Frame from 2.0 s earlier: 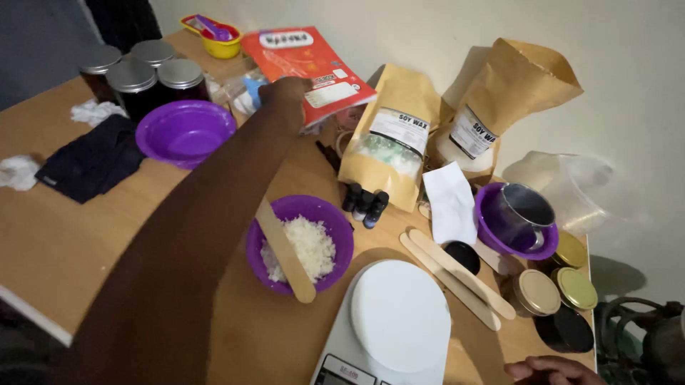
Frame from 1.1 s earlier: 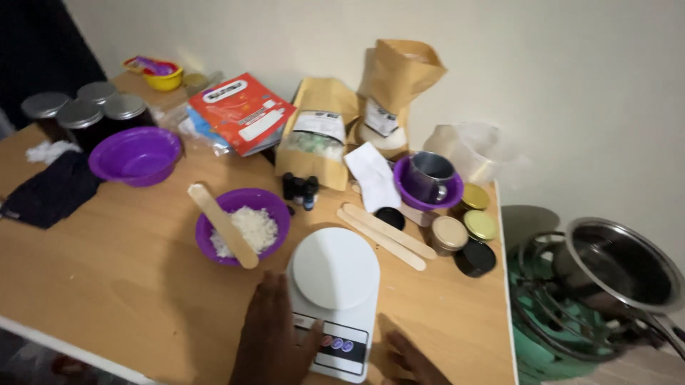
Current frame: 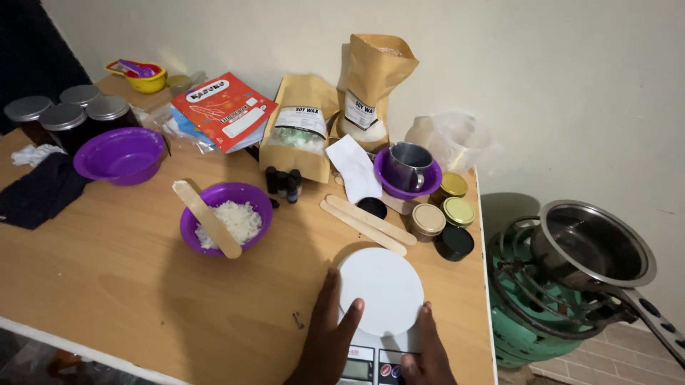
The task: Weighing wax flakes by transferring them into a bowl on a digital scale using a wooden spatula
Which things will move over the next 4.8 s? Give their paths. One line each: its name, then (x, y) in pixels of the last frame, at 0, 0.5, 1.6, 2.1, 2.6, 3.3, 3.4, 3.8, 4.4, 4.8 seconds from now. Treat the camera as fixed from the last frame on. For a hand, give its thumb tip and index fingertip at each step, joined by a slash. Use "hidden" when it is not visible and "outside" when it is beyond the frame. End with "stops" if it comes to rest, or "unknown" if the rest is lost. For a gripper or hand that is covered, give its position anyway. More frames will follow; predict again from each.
purple plastic bowl: (120, 155) (120, 155) (368, 265) (393, 277) stops
left hand: (353, 300)/(330, 270) (97, 161)/(90, 170) (326, 264)/(340, 258) (318, 271)/(313, 250) (306, 267)/(328, 255) (304, 337)/(291, 292) (308, 338)/(296, 295) outside/(326, 301) outside/(329, 300) (344, 342)/(319, 296)
right hand: (411, 352)/(427, 308) (470, 324)/(478, 294) (447, 306)/(447, 262) (475, 311)/(473, 277) (470, 296)/(435, 281) (435, 370)/(448, 330) (428, 373)/(449, 329) (386, 374)/(382, 349) (427, 359)/(428, 337) (440, 358)/(461, 329)

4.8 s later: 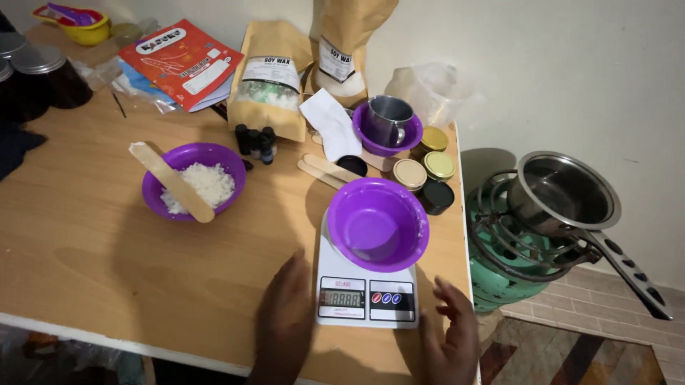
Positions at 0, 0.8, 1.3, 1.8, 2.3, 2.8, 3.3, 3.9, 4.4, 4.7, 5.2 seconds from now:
purple plastic bowl of wax flakes: (194, 181) (194, 181) (202, 183) (306, 291) (344, 328) (336, 312) (326, 318) (325, 315) (343, 138) (350, 151) (348, 165)
flat wooden spatula: (171, 182) (171, 182) (181, 186) (279, 290) (316, 323) (310, 312) (416, 294) (470, 314) (477, 212) (456, 194) (409, 199)
left hand: (327, 303)/(299, 259) (130, 218)/(142, 221) (166, 206)/(184, 215) (240, 282)/(242, 313) (291, 317)/(318, 296) (280, 310)/(302, 292) (272, 305)/(317, 275) (292, 328)/(267, 278) (298, 124)/(307, 115) (313, 147)/(320, 145) (316, 159)/(319, 149)
right hand: (423, 311)/(443, 283) (456, 340)/(428, 354) (456, 344)/(429, 365) (414, 332)/(380, 273) (406, 309)/(374, 277) (353, 374)/(372, 349) (453, 308)/(460, 315) (546, 318)/(522, 302) (526, 238)/(523, 238) (516, 216)/(515, 210) (452, 220)/(457, 204)

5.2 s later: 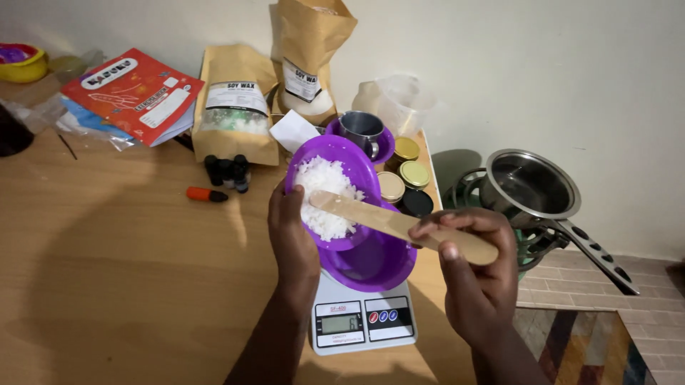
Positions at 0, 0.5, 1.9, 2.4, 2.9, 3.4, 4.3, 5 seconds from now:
flat wooden spatula: (404, 227) (412, 240) (410, 249) (405, 250) (417, 243) (429, 247) (425, 248) (439, 244)
left hand: (299, 190)/(300, 178) (301, 189)/(285, 168) (309, 193)/(286, 168) (309, 193)/(286, 168) (305, 192)/(288, 168) (306, 191)/(292, 168) stops
right hand: (450, 244)/(452, 226) (462, 268)/(467, 246) (446, 270)/(446, 251) (437, 275)/(438, 253) (451, 265)/(454, 243) (457, 266)/(462, 246) (456, 267)/(462, 246) (468, 262)/(476, 239)

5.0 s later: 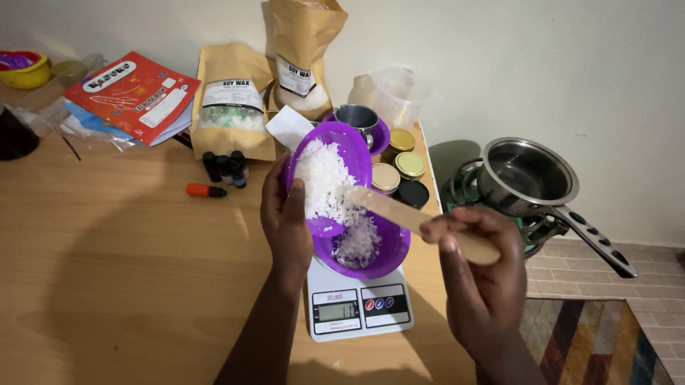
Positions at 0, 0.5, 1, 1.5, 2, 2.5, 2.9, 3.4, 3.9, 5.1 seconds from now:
flat wooden spatula: (422, 224) (418, 226) (403, 236) (389, 234) (401, 228) (393, 234) (402, 237) (382, 236) (391, 242) (380, 242)
left hand: (297, 183)/(286, 157) (298, 182)/(287, 156) (303, 185)/(293, 159) (304, 186)/(291, 159) (308, 185)/(296, 160) (302, 184)/(290, 162) (300, 185)/(288, 161) (305, 186)/(289, 160) (314, 188)/(296, 161) (310, 188)/(294, 161)
right hand: (449, 240)/(458, 217) (441, 237)/(446, 218) (424, 251)/(425, 234) (415, 251)/(415, 234) (443, 256)/(455, 237) (432, 262)/(438, 241) (428, 257)/(434, 241) (403, 260)/(407, 239) (418, 261)/(422, 242) (403, 263)/(407, 241)

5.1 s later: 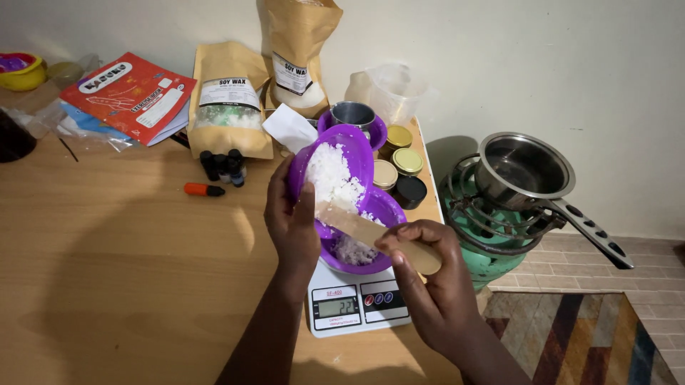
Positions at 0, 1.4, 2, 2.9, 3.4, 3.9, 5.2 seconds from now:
flat wooden spatula: (377, 236) (395, 240) (379, 239) (401, 237) (376, 237) (385, 238) (386, 238)
right hand: (400, 256)/(404, 235) (418, 257)/(422, 239) (399, 261)/(402, 240) (421, 256)/(426, 239) (398, 262)/(402, 240) (407, 262)/(410, 242) (408, 263)/(413, 242)

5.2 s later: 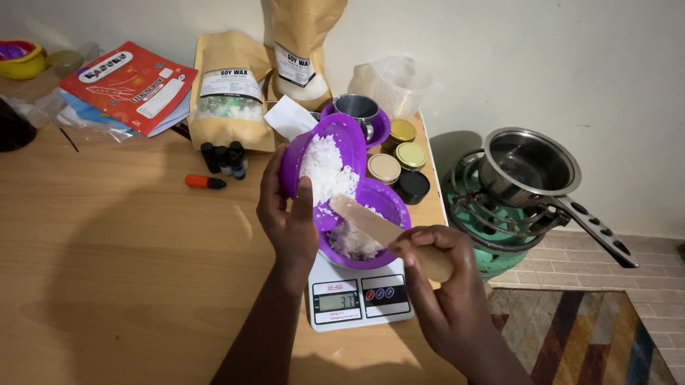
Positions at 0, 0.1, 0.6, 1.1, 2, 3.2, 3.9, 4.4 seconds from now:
flat wooden spatula: (390, 235) (400, 235) (375, 238) (396, 234) (404, 213) (382, 237) (410, 239) (387, 238)
right hand: (411, 260)/(417, 240) (420, 257)/(428, 240) (399, 266)/(402, 244) (416, 259)/(423, 242) (432, 236)/(441, 219) (396, 271)/(403, 246) (435, 257)/(441, 245) (406, 265)/(411, 251)

